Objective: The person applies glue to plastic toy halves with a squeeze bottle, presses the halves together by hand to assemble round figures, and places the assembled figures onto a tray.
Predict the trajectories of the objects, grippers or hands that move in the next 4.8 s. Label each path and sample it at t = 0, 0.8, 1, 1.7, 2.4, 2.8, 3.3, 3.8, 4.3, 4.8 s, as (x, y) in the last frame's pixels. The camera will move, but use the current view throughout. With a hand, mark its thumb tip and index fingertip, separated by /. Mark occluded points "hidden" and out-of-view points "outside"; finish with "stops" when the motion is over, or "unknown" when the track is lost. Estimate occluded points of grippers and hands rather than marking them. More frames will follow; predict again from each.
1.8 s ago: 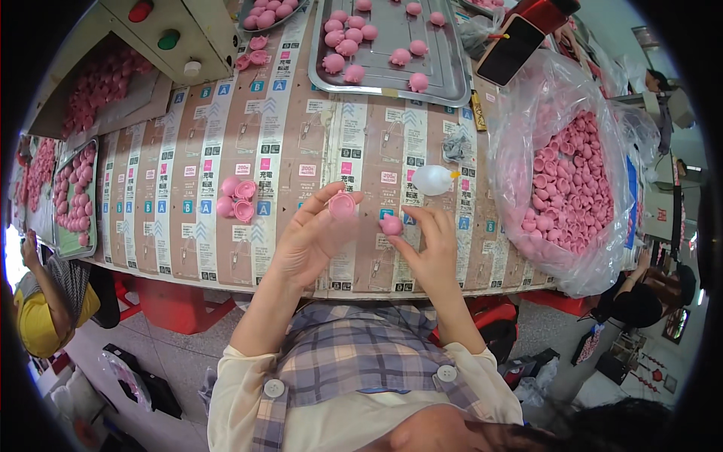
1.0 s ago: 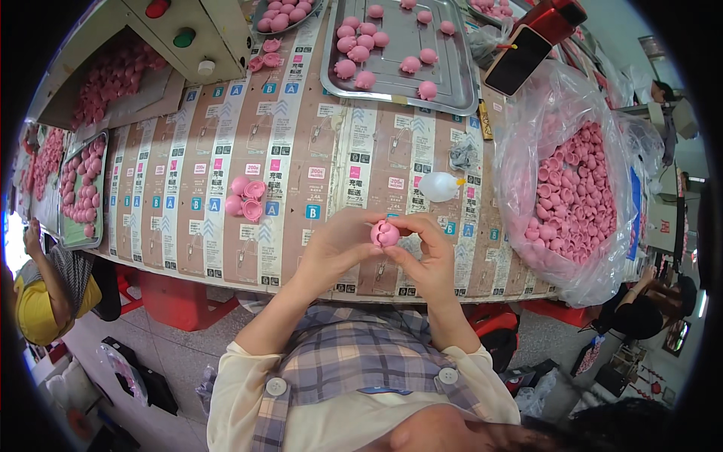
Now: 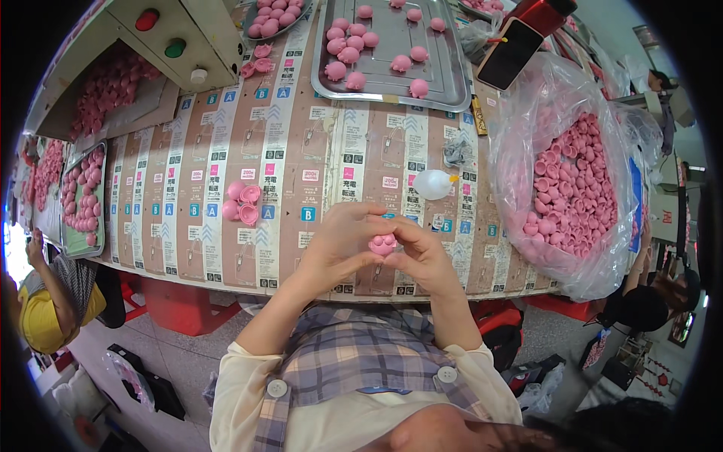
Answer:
white glue squeeze bottle with yellow nozzle: (433, 184) (433, 184) (433, 184) (433, 184) (433, 184) (433, 184) (433, 184) (436, 183) (383, 238) (469, 231)
pink plastic toy half: (377, 244) (378, 250) (379, 250) (381, 238) (382, 238) (367, 155) (331, 82) (339, 81) stops
pink plastic toy half: (387, 243) (387, 251) (388, 250) (388, 237) (389, 238) (371, 156) (337, 82) (342, 81) stops
pink plastic toy half: (251, 194) (251, 194) (251, 194) (251, 194) (251, 194) (251, 194) (250, 196) (250, 197) (362, 207) (362, 215)
left hand: (385, 262)/(389, 228) (378, 254)/(388, 244) (378, 254)/(389, 242) (382, 249)/(389, 219) (386, 252)/(391, 222) (366, 167)/(368, 142) (327, 92)/(325, 69) (253, 194)/(247, 182) (357, 202)/(362, 190) (352, 213)/(365, 188)
right hand: (386, 257)/(377, 230) (379, 259)/(377, 230) (380, 258)/(377, 229) (400, 240)/(378, 217) (400, 241)/(378, 218) (411, 223)/(384, 212) (410, 227)/(389, 222) (431, 190)/(440, 166) (376, 250)/(376, 218) (471, 253)/(475, 214)

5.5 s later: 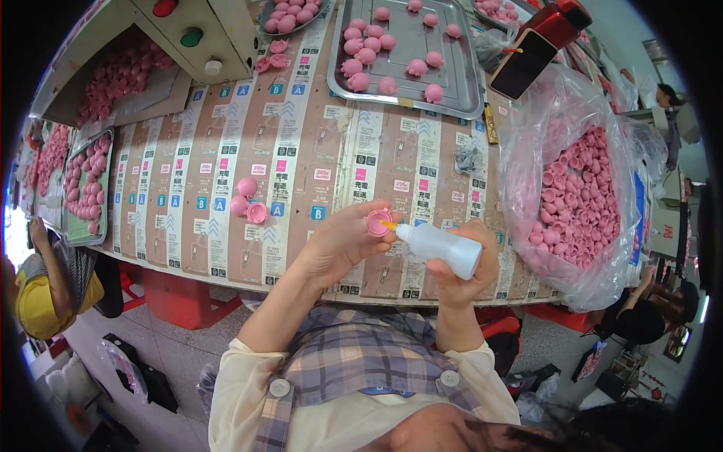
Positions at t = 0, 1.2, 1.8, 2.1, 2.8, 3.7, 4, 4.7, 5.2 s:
white glue squeeze bottle with yellow nozzle: (441, 247) (444, 243) (445, 244) (489, 218) (435, 187) stops
pink plastic toy half: (378, 223) (374, 218) (371, 217) (357, 208) (371, 212) (376, 216) (377, 218) (392, 236) (391, 239)
pink plastic toy half: hidden hidden hidden hidden hidden (429, 243) (426, 231) (407, 235) (404, 238)
left hand: (368, 216)/(385, 201) (364, 216)/(378, 200) (370, 226)/(378, 200) (342, 200)/(367, 190) (355, 211)/(377, 198) (365, 214)/(384, 208) (363, 216)/(379, 207) (389, 248)/(391, 216) (392, 254)/(393, 221)
right hand: (419, 271)/(454, 231) (419, 257)/(460, 228) (419, 266)/(460, 228) (481, 231)/(497, 212) (440, 199)/(458, 174) (434, 247)/(430, 238) (431, 236)/(437, 216) (407, 249)/(414, 223) (404, 251)/(408, 224)

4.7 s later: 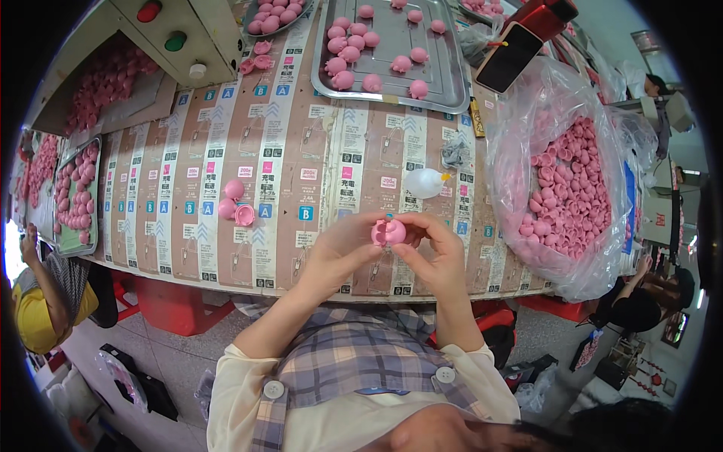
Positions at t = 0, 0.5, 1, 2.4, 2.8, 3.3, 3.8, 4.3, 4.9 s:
white glue squeeze bottle with yellow nozzle: (424, 183) (424, 183) (424, 183) (424, 183) (424, 183) (424, 183) (424, 183) (424, 183) (443, 191)
pink plastic toy half: (380, 233) (379, 236) (377, 242) (375, 257) (377, 254) (374, 239) (334, 82) (326, 73) (326, 73)
pink plastic toy half: (394, 232) (392, 234) (387, 241) (384, 257) (385, 254) (381, 239) (340, 82) (330, 73) (330, 73)
left hand: (377, 245)/(378, 213) (380, 251)/(380, 218) (383, 259)/(379, 224) (374, 257)/(386, 253) (375, 263)/(384, 247) (380, 254)/(370, 221) (341, 94)/(337, 73) (283, 94)/(276, 75) (245, 189)/(239, 174)
right hand: (395, 245)/(401, 219) (392, 247)/(395, 221) (391, 251)/(390, 225) (371, 268)/(378, 235) (374, 266)/(377, 235) (394, 246)/(379, 218) (416, 232)/(404, 207) (454, 197)/(456, 178) (427, 198)/(435, 178)

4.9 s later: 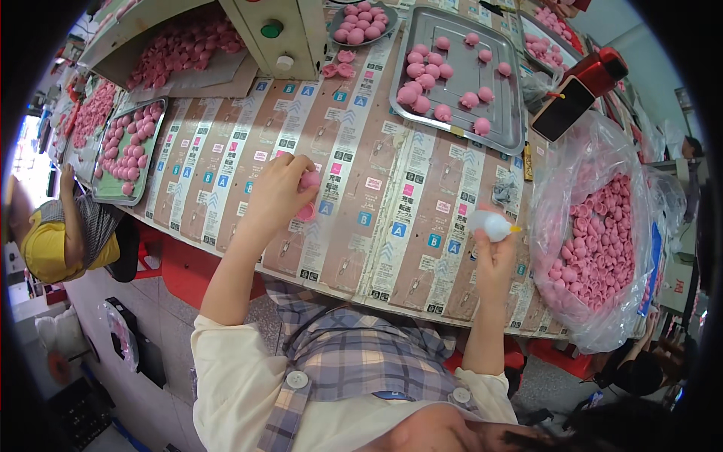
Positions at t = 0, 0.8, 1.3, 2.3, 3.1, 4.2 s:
white glue squeeze bottle with yellow nozzle: (491, 225) (452, 246) (494, 257) (477, 266) (479, 263) (520, 240)
pink plastic toy half: (310, 180) (425, 234) (408, 232) (415, 237) (412, 230) (404, 222)
left hand: (311, 184)/(307, 169) (420, 234)/(424, 218) (399, 230)/(417, 213) (402, 226)/(424, 218) (406, 226)/(418, 215) (396, 213)/(412, 208)
right hand: (477, 228)/(486, 211) (448, 256)/(439, 231) (496, 275)/(495, 244) (451, 278)/(487, 254) (454, 273)/(490, 252) (511, 247)/(523, 230)

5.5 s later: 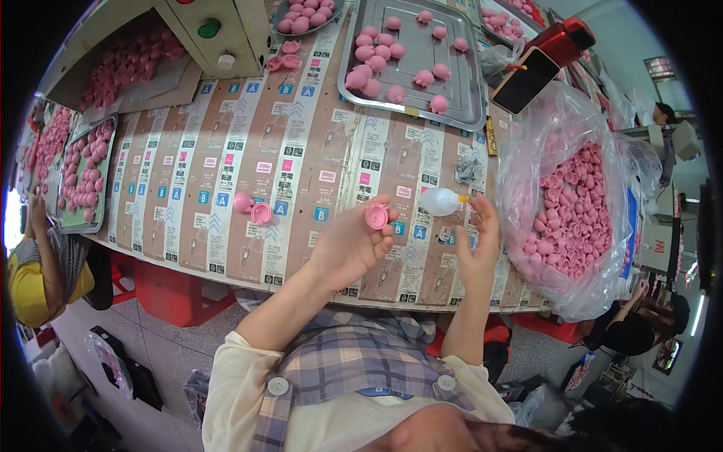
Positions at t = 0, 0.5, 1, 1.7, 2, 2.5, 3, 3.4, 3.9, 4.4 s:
pink plastic toy half: (376, 215) (364, 213) (372, 213) (364, 216) (375, 228) (387, 239) (388, 240) (385, 249) stops
pink plastic toy half: hidden hidden (512, 242) (402, 234) (414, 235) (399, 240) (400, 242) (395, 249) stops
left hand: (363, 204)/(385, 198) (358, 211)/(375, 195) (358, 206)/(375, 196) (349, 212)/(365, 199) (366, 229)/(376, 204) (386, 252)/(390, 220) (388, 255)/(390, 224) (391, 267)/(392, 234) (401, 279)/(401, 241) (388, 261)/(398, 249)
right hand: (461, 226)/(481, 196) (557, 221)/(562, 212) (511, 244)/(511, 233) (402, 246)/(412, 226) (409, 249)/(419, 225) (399, 255)/(406, 228) (400, 254)/(407, 230) (400, 261)/(399, 235) (398, 261)/(385, 240) (384, 268)/(390, 234)

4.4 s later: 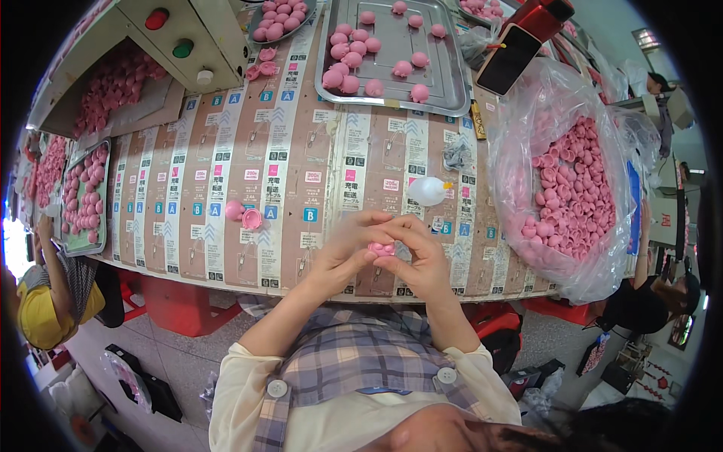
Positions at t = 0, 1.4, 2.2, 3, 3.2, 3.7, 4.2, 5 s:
white glue squeeze bottle with yellow nozzle: (427, 191) (427, 191) (427, 191) (427, 191) (427, 191) (465, 217) (481, 219) (486, 204)
pink plastic toy half: (376, 249) (378, 241) (337, 89) stops
pink plastic toy half: (386, 249) (385, 241) (341, 89) stops
pink plastic toy half: (234, 210) (234, 210) hidden (229, 209) (225, 189) (369, 211) (369, 218) (351, 196)
left hand: (378, 256)/(388, 243) (383, 259)/(376, 217) (318, 94)/(314, 67) (227, 218)/(230, 197) (234, 204)/(232, 180) (359, 208)/(375, 191) (355, 208)/(369, 202) (288, 208)/(281, 189)
right hand: (376, 263)/(379, 229) (395, 248)/(382, 218) (629, 283)/(584, 354) (585, 259)/(556, 263) (451, 201)/(464, 176) (454, 232)/(462, 199) (496, 232)/(489, 203) (505, 213)/(487, 192)

